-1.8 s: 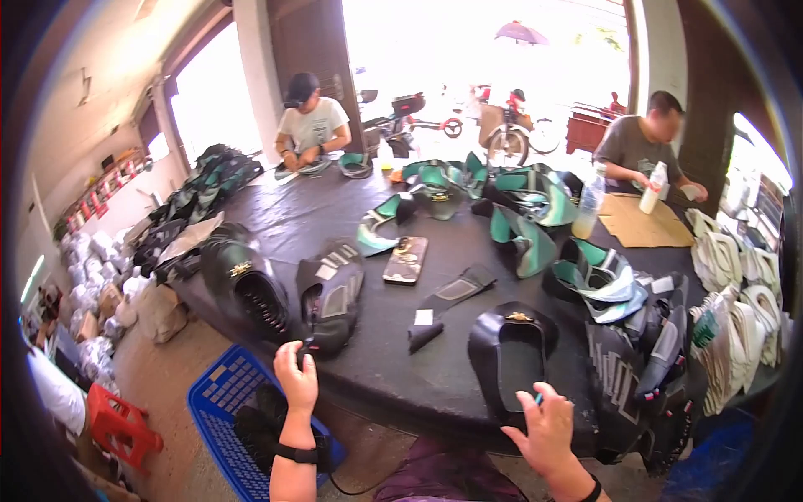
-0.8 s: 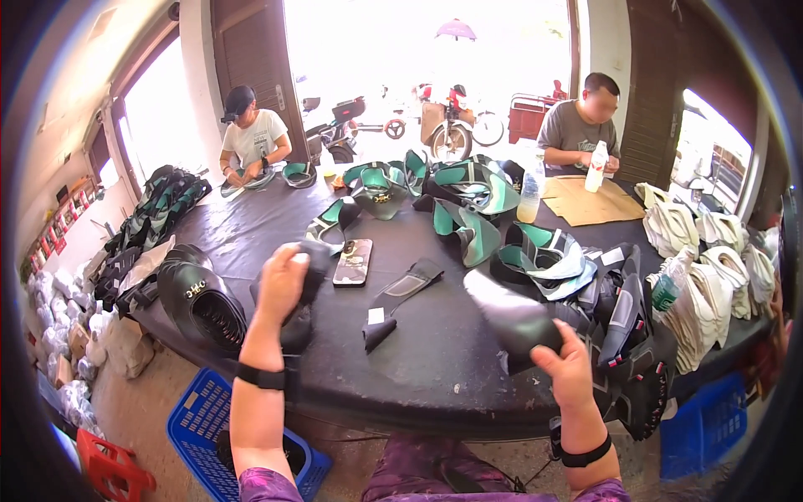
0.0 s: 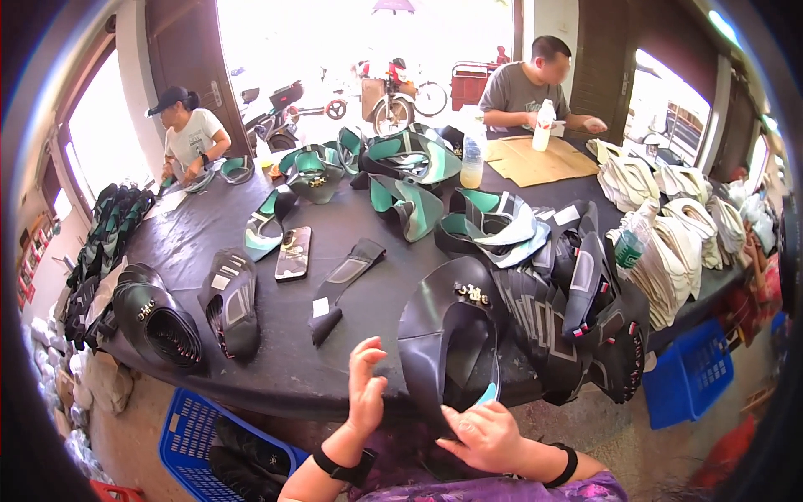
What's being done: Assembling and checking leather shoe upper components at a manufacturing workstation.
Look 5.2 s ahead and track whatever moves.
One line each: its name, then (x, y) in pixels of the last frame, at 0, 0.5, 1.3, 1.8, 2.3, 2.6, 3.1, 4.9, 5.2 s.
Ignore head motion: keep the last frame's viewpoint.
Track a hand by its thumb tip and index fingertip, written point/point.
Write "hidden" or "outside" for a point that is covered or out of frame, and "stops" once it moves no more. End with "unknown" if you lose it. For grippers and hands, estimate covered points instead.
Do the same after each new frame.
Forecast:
black leather shoe upper with gold buckle: (449, 333) (450, 350) (463, 347) (470, 348) (473, 343) (473, 343) (473, 343) (458, 366) (462, 368)
black shoe lining with grey patches: (428, 393) (441, 358) (462, 365) (471, 357) (473, 348) (473, 348) (472, 349) (447, 362) (451, 365)
left hand: (385, 385)/(384, 356) (440, 419)/(449, 409) (439, 436)/(448, 410) (452, 427)/(462, 402) (461, 422)/(467, 398) (463, 416)/(466, 400) (461, 414)/(463, 400) (412, 426)/(396, 422) (404, 418)/(394, 422)
right hand: (441, 440)/(441, 408) (432, 459)/(427, 434) (457, 437)/(461, 412) (472, 423)/(472, 404) (474, 420)/(472, 400) (475, 420)/(469, 401) (474, 420)/(468, 401) (477, 382)/(458, 375) (494, 397)/(471, 384)

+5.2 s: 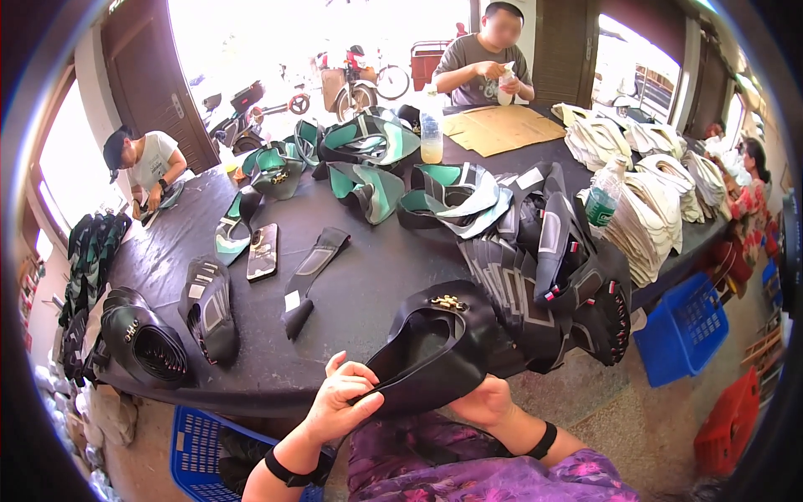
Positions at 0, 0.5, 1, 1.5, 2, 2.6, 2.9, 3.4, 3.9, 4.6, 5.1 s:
black leather shoe upper with gold buckle: (433, 345) (438, 339) (433, 344) (408, 337) (410, 332) (411, 324) (426, 340) (432, 349) (393, 316) (404, 311) (399, 313)
black shoe lining with grey patches: (420, 343) (413, 363) (410, 365) (418, 352) (434, 354) (445, 359) (450, 362) (457, 357) hidden hidden hidden
left hand: (381, 402)/(372, 407) (392, 432)/(381, 427) (391, 440)/(374, 439) (435, 444)/(437, 428) (424, 394)/(429, 377) (439, 371)/(440, 369) (417, 363)/(425, 360) (416, 389)/(424, 374) (411, 362)/(426, 341) (373, 335)/(404, 326) (359, 322)/(378, 313)
right hand: (470, 371)/(445, 360) (448, 375)/(443, 358) (467, 341)/(459, 330) (443, 310)/(452, 274) (456, 434)/(456, 415) (462, 435)/(467, 421) (469, 420)/(484, 406) (493, 402)/(511, 395) (447, 381)/(451, 360) (423, 400)/(437, 385) (411, 397)/(424, 383)

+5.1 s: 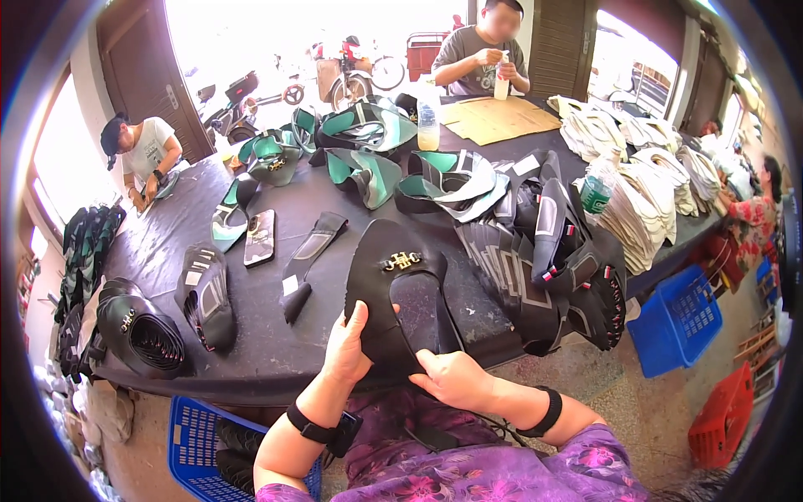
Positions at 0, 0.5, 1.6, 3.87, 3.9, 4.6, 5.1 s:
black leather shoe upper with gold buckle: (399, 295) (397, 296) (381, 292) (395, 300) stops
left hand: (359, 304)/(378, 296) (367, 306)/(363, 293) (344, 303)/(358, 285) (391, 354)/(391, 333) (392, 352)/(391, 333) (376, 362)/(399, 333) (381, 383)/(390, 336)
right hand: (411, 379)/(424, 365) (412, 388)/(422, 375) (395, 356)/(403, 342) (431, 355)/(419, 327) (430, 352)/(418, 326) (439, 350)/(416, 334) (423, 369)/(394, 352)

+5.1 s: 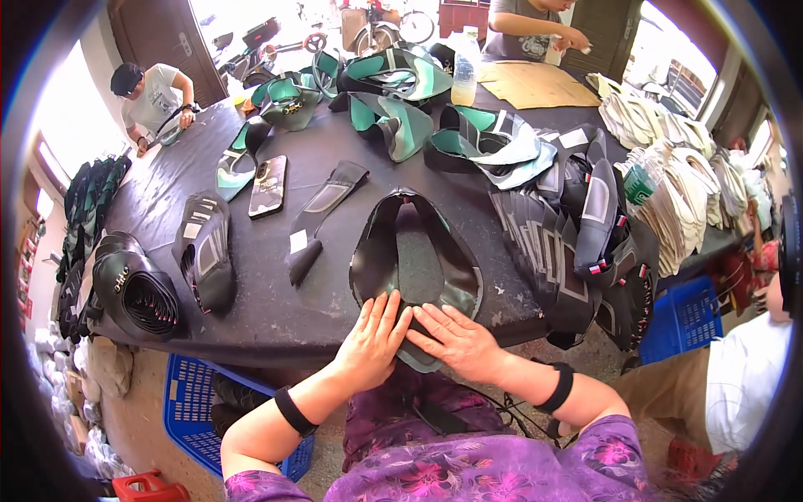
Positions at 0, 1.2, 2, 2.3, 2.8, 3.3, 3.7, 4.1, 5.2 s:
black leather shoe upper with gold buckle: (415, 270) (425, 268) (438, 279) (460, 266) (440, 250) (418, 247) (318, 217) (309, 241) (361, 341)
black shoe lining with grey patches: (415, 251) (414, 252) (418, 258) (446, 243) (433, 228) (418, 231) (321, 200) (322, 223) hidden
left hand: (391, 358)/(407, 308) (385, 327)/(397, 312) (340, 271)/(364, 250) (354, 290)/(357, 279) (355, 319)/(359, 305) (350, 323)/(352, 317) (336, 319)/(342, 296) (342, 333)/(357, 311) (388, 327)/(388, 287)
right hand: (439, 347)/(410, 327) (423, 341)/(416, 304) (426, 334)/(407, 310) (478, 309)/(476, 296) (390, 326)/(378, 289) (390, 319)/(377, 290) (367, 313)/(369, 301) (388, 320)/(395, 315) (410, 309)/(394, 280)

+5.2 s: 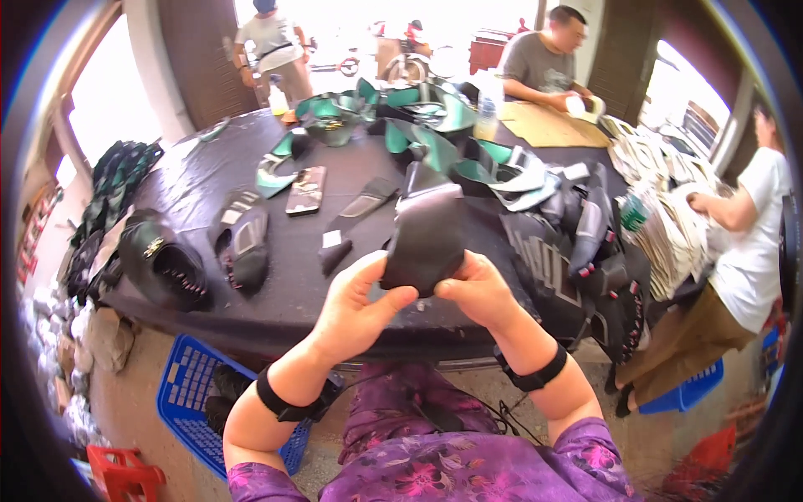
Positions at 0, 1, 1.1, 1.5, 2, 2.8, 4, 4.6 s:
black leather shoe upper with gold buckle: (424, 238) (161, 250) (164, 257) stops
black leather shoe upper with gold buckle: (504, 172) (504, 172) (504, 172) (504, 172) (503, 181) (419, 249) (462, 259) (487, 241)
black shoe lining with grey patch and white label: (355, 220) (355, 220) (355, 220) (355, 220) (355, 220) (360, 212) (382, 262) (403, 256)
left hand: (416, 295)/(419, 264) (210, 287)/(211, 286) (218, 300)/(203, 280) (422, 243)/(434, 214) (474, 167)/(480, 157) (344, 257)/(321, 236) (321, 226)/(319, 208) (451, 309)/(455, 281)
right hand: (433, 288)/(422, 264) (441, 329)/(436, 316) (447, 310)/(443, 292) (466, 277)/(477, 253) (490, 301)/(492, 278) (441, 322)/(436, 290) (473, 327)/(483, 291) (498, 279)/(510, 244)

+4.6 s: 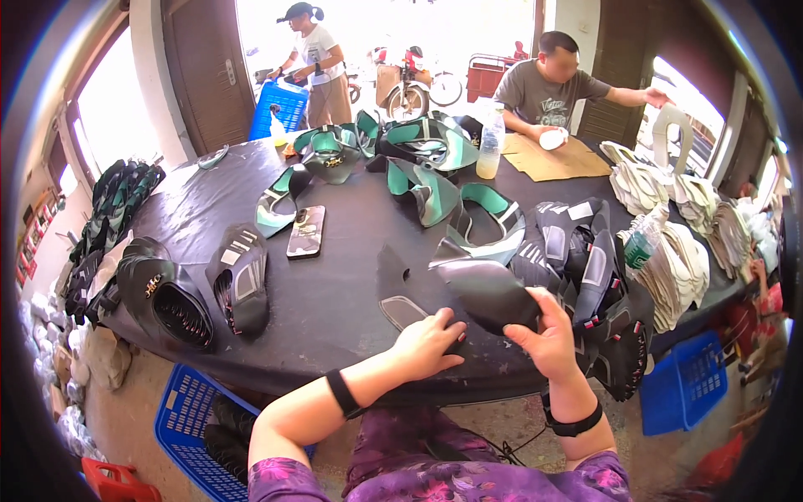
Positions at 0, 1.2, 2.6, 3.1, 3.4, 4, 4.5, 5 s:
black leather shoe upper with gold buckle: (489, 292) (444, 317) (437, 325) (425, 324) (404, 320) (401, 331) stops
black shoe lining with grey patch and white label: (404, 307) (391, 289) (386, 308) (402, 339) (385, 342) stops
left hand: (453, 356)/(457, 328) (426, 351)/(431, 341) (453, 412)/(432, 377) (430, 412)/(409, 389) (396, 411)/(391, 388) (393, 408)/(387, 386) (390, 402)/(382, 384) (396, 402)/(383, 388)
right hand: (500, 334)/(513, 297) (475, 361)/(469, 343) (476, 398)/(462, 377) (436, 408)/(425, 383) (416, 403)/(406, 385) (412, 402)/(402, 380) stops

